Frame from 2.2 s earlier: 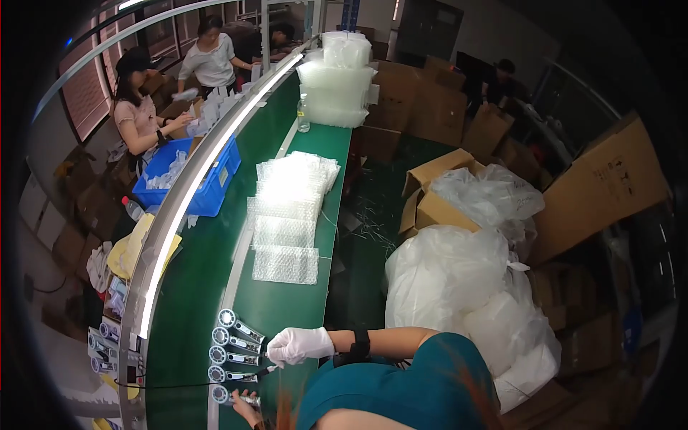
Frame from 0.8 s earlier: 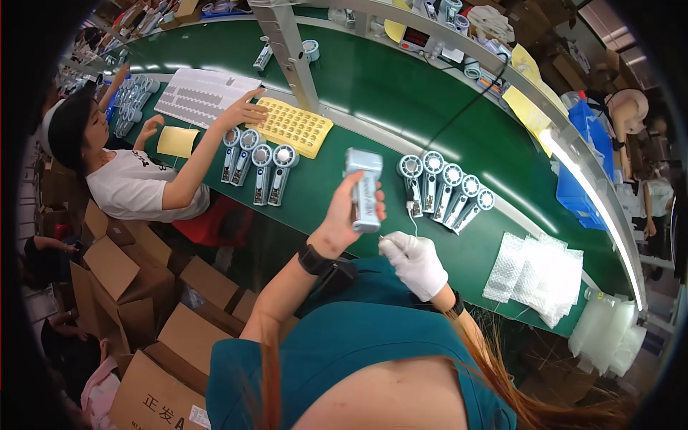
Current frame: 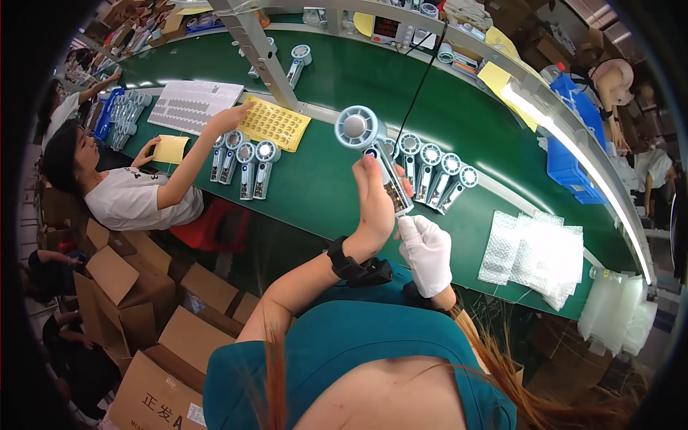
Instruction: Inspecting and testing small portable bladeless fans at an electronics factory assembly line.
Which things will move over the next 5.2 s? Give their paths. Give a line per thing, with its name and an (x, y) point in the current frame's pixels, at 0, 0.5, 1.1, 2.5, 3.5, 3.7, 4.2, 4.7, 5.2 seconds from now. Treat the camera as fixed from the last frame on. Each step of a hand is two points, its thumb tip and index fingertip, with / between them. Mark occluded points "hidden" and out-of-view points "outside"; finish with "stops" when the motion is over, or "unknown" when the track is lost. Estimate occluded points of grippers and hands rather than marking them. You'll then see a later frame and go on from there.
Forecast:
light blue handheld fan: (376, 159) (392, 155) (415, 171) (114, 355) (379, 158) stops
light blue handheld fan: (298, 62) (298, 62) (298, 62) (298, 62) (298, 62) (298, 62) (374, 129) (367, 157) (395, 157)
black and white charging cable: hidden hidden hidden hidden (425, 192) (420, 189) (417, 176) hidden hidden
left hand: (362, 158)/(381, 164) (379, 163)/(397, 157) (421, 213)/(404, 161) unknown
right hand: (402, 222)/(399, 241) (403, 222)/(397, 241) (410, 244)/(398, 254) unknown

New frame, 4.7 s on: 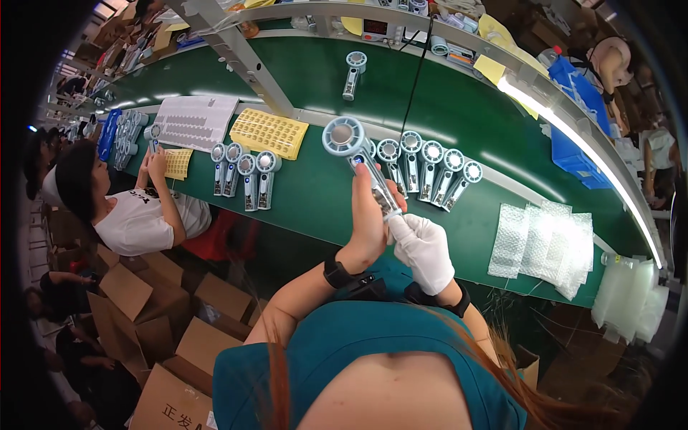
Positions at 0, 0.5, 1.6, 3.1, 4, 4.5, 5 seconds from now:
light blue handheld fan: (362, 164) (387, 162) (99, 206) (345, 167) stops
light blue handheld fan: (353, 73) (353, 73) (353, 73) (417, 98) (352, 166) (372, 175) (399, 184)
black and white charging cable: hidden hidden (384, 226) (438, 189) hidden hidden hidden
left hand: (359, 166)/(382, 170) (404, 196)/(401, 160) (112, 182)/(121, 126) (424, 116)/(413, 107) (342, 158)/(373, 167) (348, 180)/(391, 169) (388, 197)/(361, 136)
right hand: (393, 220)/(390, 240) (411, 231)/(407, 254) (410, 281)/(418, 294) (440, 203)/(436, 219) (379, 222)/(379, 242) (404, 239)/(398, 260) (432, 247)/(423, 266)

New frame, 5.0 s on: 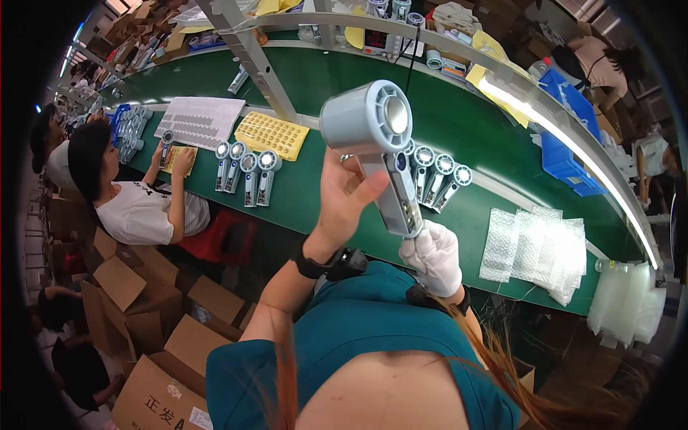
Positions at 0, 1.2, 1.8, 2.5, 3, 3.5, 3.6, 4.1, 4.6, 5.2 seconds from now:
light blue handheld fan: (385, 156) (134, 347) (318, 166) hidden hidden (312, 161) stops
light blue handheld fan: (267, 175) (267, 175) (267, 175) (310, 173) (342, 166) (349, 154) (326, 161) (83, 297) (129, 392) (323, 191)
black and white charging cable: hidden (373, 213) (368, 200) (376, 185) (403, 204) (391, 203) (388, 202) (376, 201) (378, 196) (389, 206)
left hand: (376, 167)/(354, 122) (102, 370)/(107, 381) (323, 161)/(320, 168) (308, 159)/(320, 162) (343, 156)/(358, 162) (355, 166)/(326, 134) (344, 170)/(325, 129) (77, 322)/(68, 312) (128, 427)/(80, 383) (329, 189)/(320, 193)
right hand: (419, 228)/(411, 248) (431, 228)/(435, 241) (424, 214)/(417, 233) (339, 220)/(344, 227) (374, 217)/(377, 229) (371, 222)/(370, 238) (376, 222)/(375, 240) (386, 242)/(390, 260) (387, 222)/(390, 242) (399, 216)/(398, 237)

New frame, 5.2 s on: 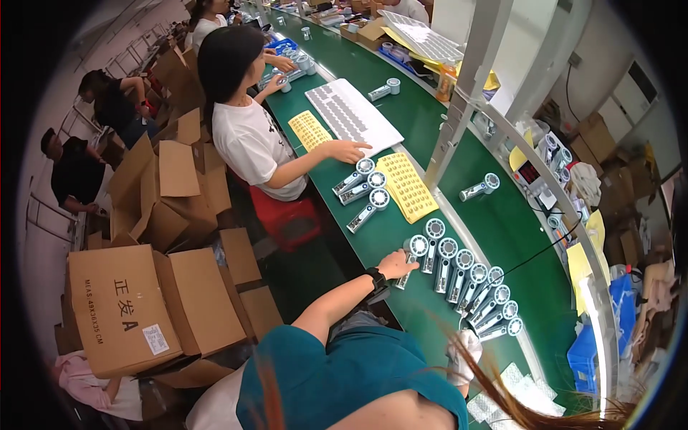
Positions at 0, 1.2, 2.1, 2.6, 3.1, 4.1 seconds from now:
light blue handheld fan: (370, 210) (461, 261) (491, 272) (503, 286) (368, 186) (391, 242)
black and white charging cable: (464, 315) (468, 298) hidden hidden (455, 314) (488, 325)
left hand: (419, 262)/(408, 258) (465, 247)/(465, 263) (480, 294)/(489, 265) (488, 317)/(501, 273) (340, 178)/(357, 155) (393, 241)/(386, 252)
right hand: (466, 327)/(453, 340) (446, 306)/(442, 316) (462, 321)/(449, 335) (467, 334)/(450, 344) (452, 364)/(447, 375) (504, 338)/(487, 342)

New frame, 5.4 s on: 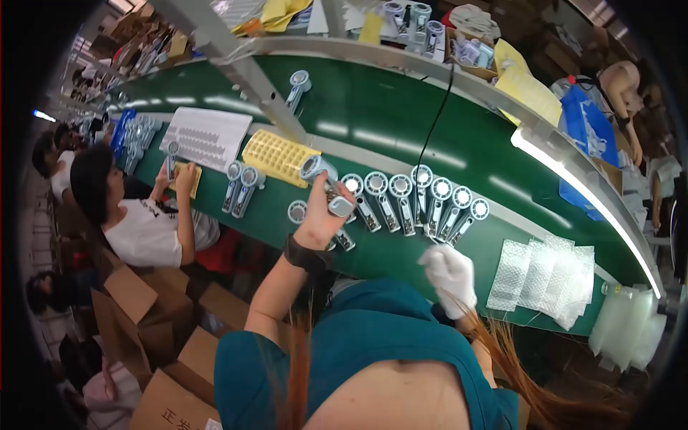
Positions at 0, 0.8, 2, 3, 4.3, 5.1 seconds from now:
light blue handheld fan: (327, 185) (341, 326) (157, 412) (220, 243) hidden (284, 206)
light blue handheld fan: (297, 90) (297, 90) (297, 90) (297, 90) (385, 117) (357, 253)
black and white charging cable: (427, 230) hidden (397, 272) (364, 247) hidden hidden
left hand: (331, 170)/(344, 180) (369, 235)/(386, 214) outside/(134, 427) (240, 224)/(247, 216) (365, 125)/(367, 124) (366, 200)/(393, 210)
right hand: (433, 250)/(427, 262) (393, 277)/(391, 297) (422, 308)/(426, 322) (382, 252)/(392, 270) (439, 236)/(428, 244) (397, 263)/(394, 274)

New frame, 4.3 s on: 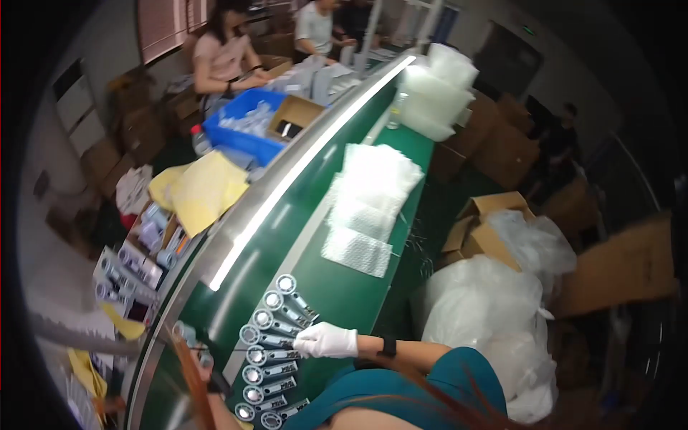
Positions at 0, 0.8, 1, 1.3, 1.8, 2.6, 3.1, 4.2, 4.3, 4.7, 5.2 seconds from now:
light blue handheld fan: (192, 344) outside outside outside outside outside hidden (339, 356) (343, 333) (309, 290) (299, 326)
black and white charging cable: hidden hidden hidden hidden hidden hidden (322, 364) (326, 347) (347, 327) (334, 311) (300, 358)
left hand: (198, 351)/(198, 349) (256, 406)/(268, 384) (265, 402)/(273, 379) (271, 419)/(272, 400) outside outside unknown
right hand: (298, 346)/(305, 354) (312, 393)/(323, 394) (317, 385)/(331, 388) (312, 394)/(328, 395) (313, 426)/(325, 421) (357, 418)/(369, 411) (349, 365)/(365, 364) (373, 286)/(380, 299) (410, 260)/(410, 278) (413, 251)/(418, 265) (328, 324)/(341, 333)

